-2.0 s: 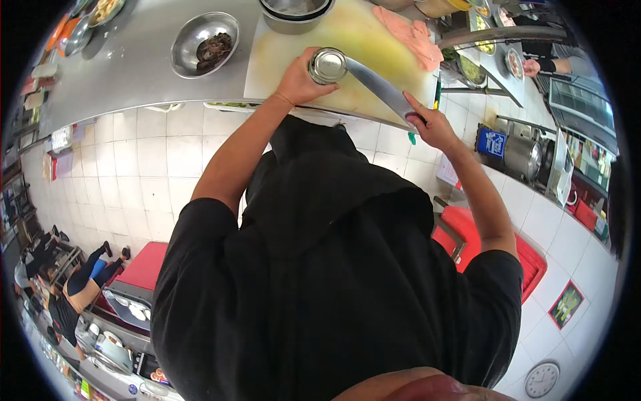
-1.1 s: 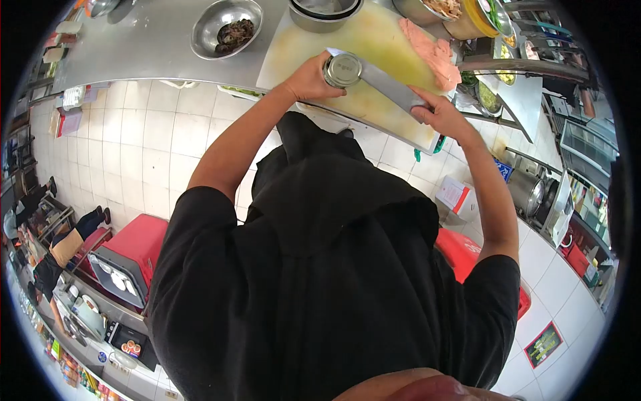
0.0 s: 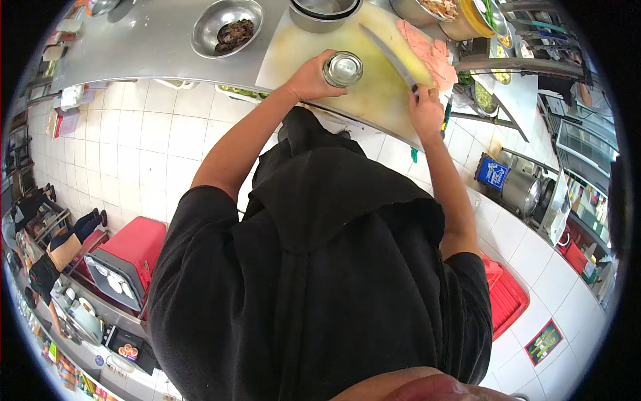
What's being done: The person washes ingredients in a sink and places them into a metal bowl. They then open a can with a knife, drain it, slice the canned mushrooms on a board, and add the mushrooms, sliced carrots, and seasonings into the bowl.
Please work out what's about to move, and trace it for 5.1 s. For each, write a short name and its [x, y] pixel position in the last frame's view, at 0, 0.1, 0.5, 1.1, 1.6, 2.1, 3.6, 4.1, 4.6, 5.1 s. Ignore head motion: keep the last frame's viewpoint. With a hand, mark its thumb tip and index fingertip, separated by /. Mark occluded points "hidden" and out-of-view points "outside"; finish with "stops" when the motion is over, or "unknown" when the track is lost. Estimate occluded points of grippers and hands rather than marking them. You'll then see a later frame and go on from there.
green mushroom can: [343, 70] [342, 70] [341, 70] [335, 71] [331, 72] [340, 61] [377, 58] [382, 62] [408, 65] [433, 103]
pile of canned button mushrooms: hidden hidden hidden hidden hidden hidden [360, 42] [359, 46] [368, 58] [368, 58]
left hand: [345, 91]/[342, 58] [345, 92]/[341, 58] [343, 93]/[342, 59] [342, 93]/[339, 56] [346, 86]/[342, 60] [347, 83]/[339, 55] [328, 79]/[324, 62] [327, 82]/[324, 64] [329, 81]/[326, 63] [343, 91]/[341, 62]
right hand: [412, 94]/[420, 89] [404, 94]/[415, 89] [349, 71]/[350, 46] [344, 68]/[337, 57] [339, 75]/[339, 65] [350, 88]/[359, 69] [385, 52]/[403, 47] [394, 57]/[412, 50] [426, 62]/[438, 58] [452, 107]/[426, 88]

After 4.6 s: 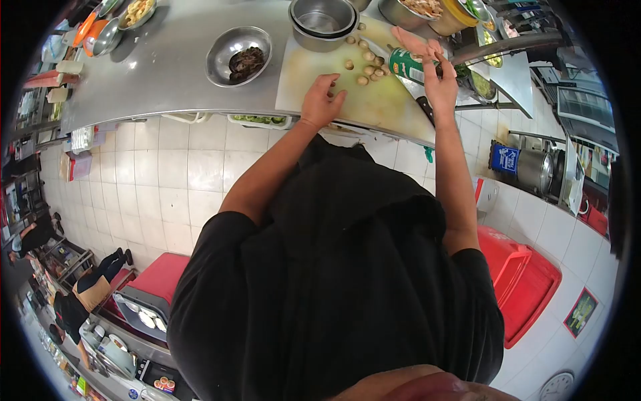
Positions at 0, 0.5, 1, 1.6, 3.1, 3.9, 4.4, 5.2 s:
green mushroom can: [412, 66] [440, 97] [413, 83] [430, 80] [460, 260] [450, 176] [455, 169] [454, 169]
left hand: [343, 93]/[338, 76] [359, 100]/[352, 73] [348, 103]/[341, 79] [343, 102]/[337, 79] [456, 278]/[486, 261] [397, 199]/[397, 170] [370, 174]/[366, 147] [340, 175]/[329, 150]
right hand: [426, 60]/[436, 54] [457, 97]/[431, 84] [424, 86]/[439, 71] [451, 86]/[450, 78] [458, 246]/[454, 239] [461, 178]/[455, 176] [470, 174]/[462, 174] [469, 174]/[463, 175]

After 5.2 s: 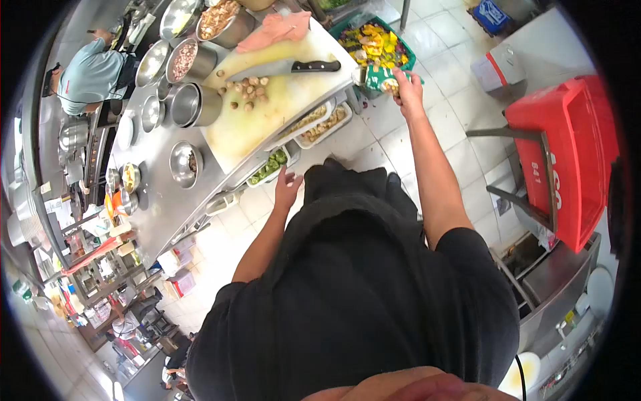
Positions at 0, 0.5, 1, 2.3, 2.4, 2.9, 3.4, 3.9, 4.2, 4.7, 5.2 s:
green mushroom can: [383, 79] [384, 77] [385, 78] [391, 84] [413, 89] hidden [588, 280] hidden hidden hidden hidden
large black-handled knife: [280, 68] [280, 68] [280, 68] [280, 68] [280, 68] [280, 68] [280, 68] [280, 68] [280, 68] [280, 69] [285, 83]
left hand: [302, 177]/[285, 165] [301, 175]/[285, 163] [299, 178]/[284, 168] [295, 181]/[282, 170] [299, 176]/[286, 165] [340, 158]/[331, 142] [382, 145]/[377, 126] [338, 163]/[325, 147] [281, 162]/[267, 155] [247, 126]/[233, 117] [242, 121]/[238, 115]
right hand: [395, 68]/[402, 73] [395, 66]/[404, 69] [387, 65]/[405, 62] [407, 73]/[401, 76] [431, 84]/[421, 84] unknown

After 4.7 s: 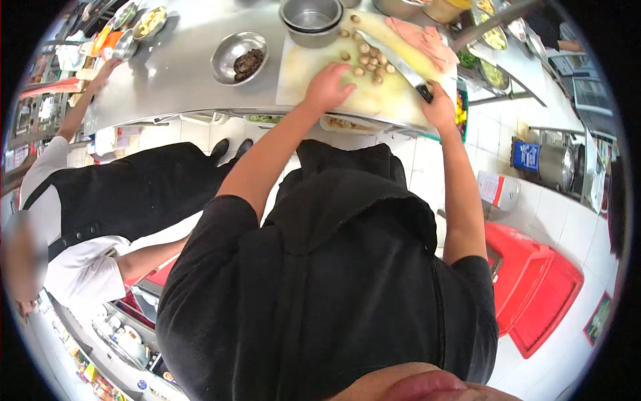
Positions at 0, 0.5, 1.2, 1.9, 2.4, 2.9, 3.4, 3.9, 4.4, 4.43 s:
large black-handled knife: [406, 71] [408, 90] [373, 95] [378, 90] [381, 102] [412, 105] [440, 104] [425, 113] [425, 105] [424, 105]
single button mushroom: hidden [354, 78] [337, 83] [335, 86] [338, 90] [319, 86] [247, 66] stops
left hand: [354, 88]/[349, 69] [352, 79]/[353, 71] [334, 84]/[336, 80] [332, 85]/[337, 83] [339, 87]/[347, 80] [331, 76]/[335, 70] [267, 57]/[262, 45] [391, 72]/[395, 67] stops
right hand: [426, 101]/[431, 84] [420, 127]/[422, 126] [407, 116]/[390, 95] [409, 102]/[392, 86] [407, 117]/[392, 99] [441, 131]/[432, 108] [456, 132]/[453, 110] [434, 147]/[436, 121] [433, 142]/[435, 117] [433, 141]/[434, 116]

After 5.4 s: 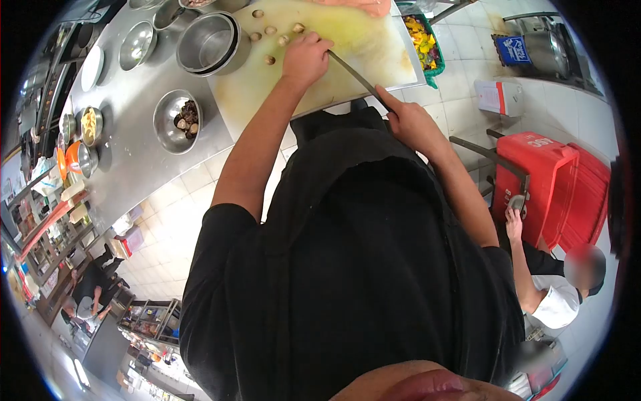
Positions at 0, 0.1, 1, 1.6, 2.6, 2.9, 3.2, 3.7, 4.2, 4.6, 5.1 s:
large black-handled knife: [365, 83] [367, 85] [325, 24] [317, 38] hidden hidden hidden hidden hidden hidden hidden
steel bowl with dark mushrooms: [177, 121] [177, 121] [177, 121] [177, 121] [183, 249] [212, 289] [240, 320] [303, 332] [328, 348] [335, 350] [334, 354]
single button mushroom: [327, 51] [328, 52] [314, 45] [197, 112] hidden hidden hidden hidden hidden hidden hidden
left hand: [325, 52]/[328, 46] [325, 53]/[329, 47] [314, 49]/[316, 41] [200, 100]/[192, 93] [197, 279]/[198, 277] [225, 307]/[228, 308] [251, 329]/[253, 329] [307, 334]/[308, 335] [332, 350]/[333, 351] [337, 354]/[337, 355] [336, 358]/[337, 358]
right hand: [394, 117]/[380, 88] [402, 123]/[388, 94] [343, 51]/[340, 36] [247, 78]/[237, 72] [179, 250]/[178, 247] [202, 289]/[201, 286] [224, 321]/[223, 318] [269, 352]/[270, 350] [316, 380]/[315, 378] [329, 372]/[329, 370] [321, 383]/[322, 381]

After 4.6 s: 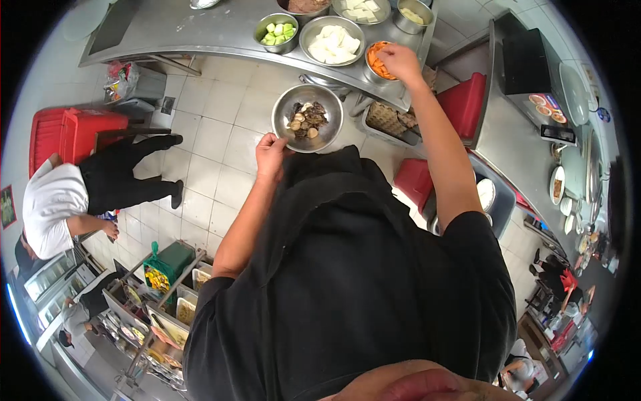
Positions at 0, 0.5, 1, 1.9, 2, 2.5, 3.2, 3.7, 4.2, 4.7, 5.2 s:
steel bowl with dark mushrooms: [307, 118] [321, 104] [330, 100] [317, 112] [319, 112] [325, 116] [322, 117] [323, 119] [319, 119] [323, 114] [325, 112]
bunch of carrot slices: [381, 55] [398, 59] [335, 88] [310, 113] [312, 114] [320, 117] [316, 118] [316, 119] [313, 120] [316, 116] [317, 117]
bunch of carrot slices: hidden hidden hidden [386, 41] [390, 40] [392, 60] hidden hidden hidden hidden hidden
small pinch of carrot slices: hidden hidden hidden hidden hidden hidden hidden [370, 57] [392, 58] [343, 86] [318, 108]
left hand: [285, 137]/[281, 143] [298, 122]/[292, 126] [304, 116]/[297, 121] [295, 130]/[289, 136] [296, 130]/[290, 135] [302, 132]/[296, 137] [300, 134]/[294, 139] [300, 134]/[294, 140] [297, 136]/[292, 142] [299, 130]/[293, 135] [300, 129]/[294, 133]
right hand: [379, 52]/[381, 53] [413, 52]/[408, 53] [371, 62]/[369, 61] [394, 40]/[393, 37] [398, 38]/[396, 35] [397, 52]/[395, 47] [397, 51]/[397, 46] [369, 57]/[374, 57] [397, 52]/[395, 53] [362, 78]/[361, 72] [395, 73]/[392, 67]

